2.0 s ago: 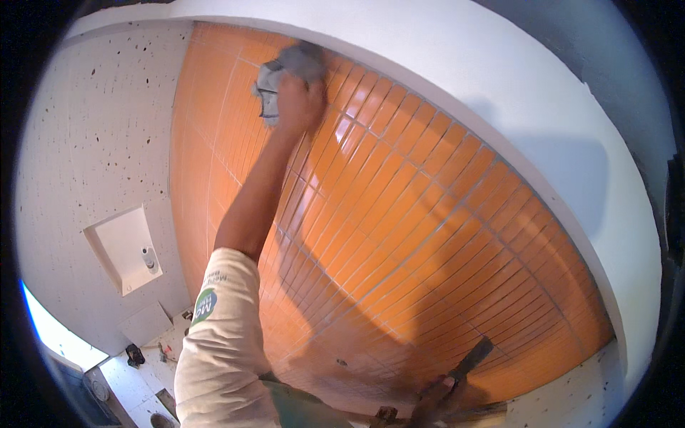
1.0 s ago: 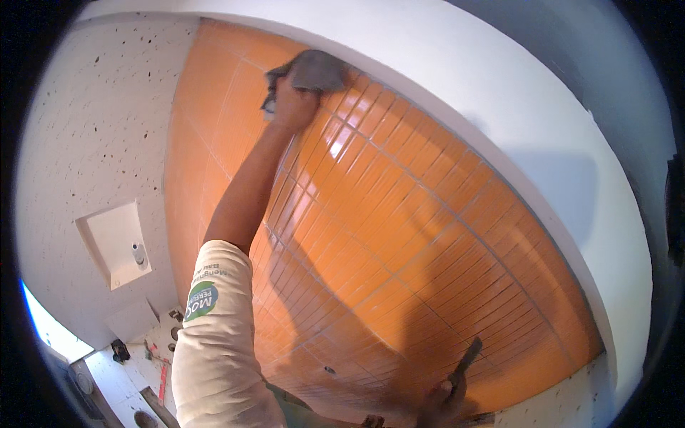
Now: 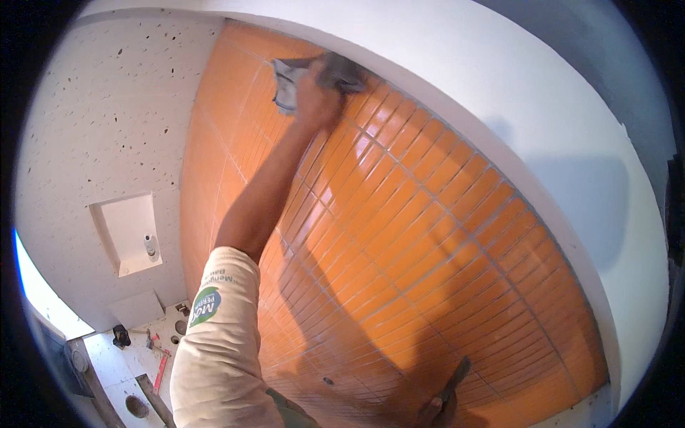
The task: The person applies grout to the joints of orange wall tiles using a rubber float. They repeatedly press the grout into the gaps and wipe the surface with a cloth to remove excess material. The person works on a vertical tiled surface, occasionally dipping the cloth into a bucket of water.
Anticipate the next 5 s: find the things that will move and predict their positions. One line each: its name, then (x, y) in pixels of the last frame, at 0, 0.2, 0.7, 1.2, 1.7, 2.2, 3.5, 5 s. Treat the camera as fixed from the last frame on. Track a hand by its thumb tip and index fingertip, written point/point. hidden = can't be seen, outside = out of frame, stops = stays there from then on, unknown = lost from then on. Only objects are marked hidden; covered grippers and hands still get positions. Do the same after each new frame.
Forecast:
gray cloth: (316, 79) (380, 127) (354, 104) (346, 130) (341, 116) (334, 91) (286, 202) (336, 268)
metal scraper with green handle: (453, 383) (439, 368) (469, 393) (463, 390) (454, 385) (453, 387) (464, 393) (467, 396)
left hand: (329, 82)/(332, 63) (392, 141)/(398, 108) (373, 110)/(374, 87) (373, 135)/(368, 105) (372, 117)/(370, 91) (355, 104)/(355, 73) (309, 215)/(309, 192) (353, 299)/(353, 281)
right hand: (441, 400)/(444, 383) (429, 389)/(434, 372) (452, 413)/(453, 395) (444, 414)/(446, 397) (438, 412)/(443, 395) (437, 410)/(446, 390) (447, 413)/(464, 394) (454, 405)/(458, 400)

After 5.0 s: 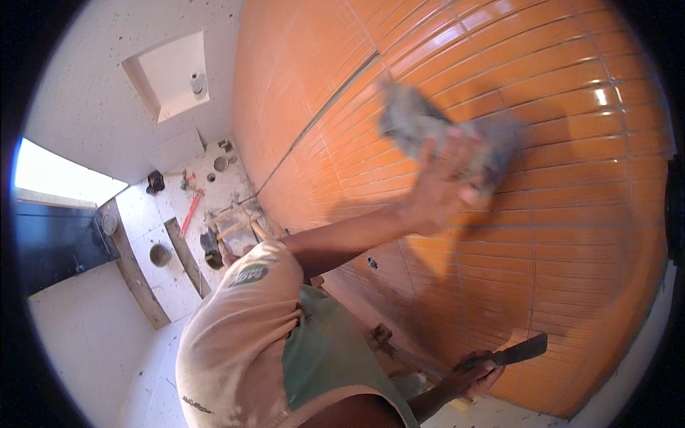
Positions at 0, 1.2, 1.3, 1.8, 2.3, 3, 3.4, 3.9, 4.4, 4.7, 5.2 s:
gray cloth: (447, 139) (531, 123) (596, 60) (440, 145) (441, 149) (441, 148) (440, 147) (437, 148) stops
metal scraper with green handle: (508, 354) (497, 349) (500, 351) (624, 223) (632, 199) (632, 183) (637, 169) (632, 196) (632, 188) (628, 199) (638, 216)
left hand: (459, 190)/(460, 164) (556, 165)/(569, 131) (616, 135)/(617, 108) (460, 188)/(473, 154) (463, 189)/(476, 157) (464, 193)/(476, 160) (461, 194)/(475, 161) (458, 195)/(469, 158) stops
right hand: (496, 359)/(497, 351) (479, 362)/(484, 349) (481, 364)/(488, 350) (609, 258)/(621, 223) (639, 203)/(632, 176) (623, 188)/(622, 168) (625, 173)/(611, 157) (624, 203)/(615, 184) (626, 192)/(612, 179) (614, 200)/(631, 192) (630, 223)/(629, 195)

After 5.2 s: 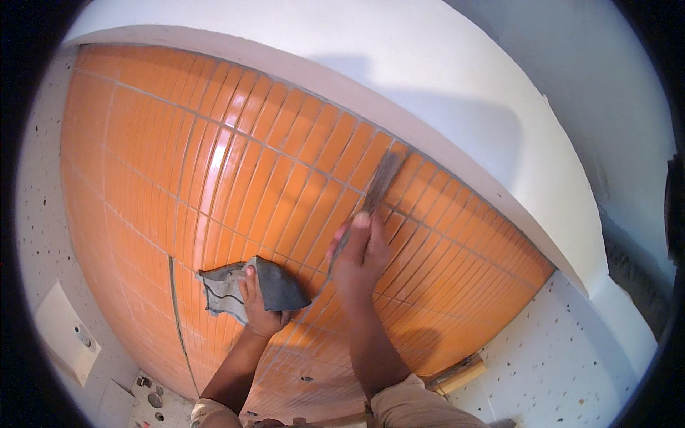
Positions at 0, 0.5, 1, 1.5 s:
right hand: (366, 214)/(357, 195) (360, 214)/(343, 223) (371, 201)/(350, 207) (369, 200)/(349, 210)

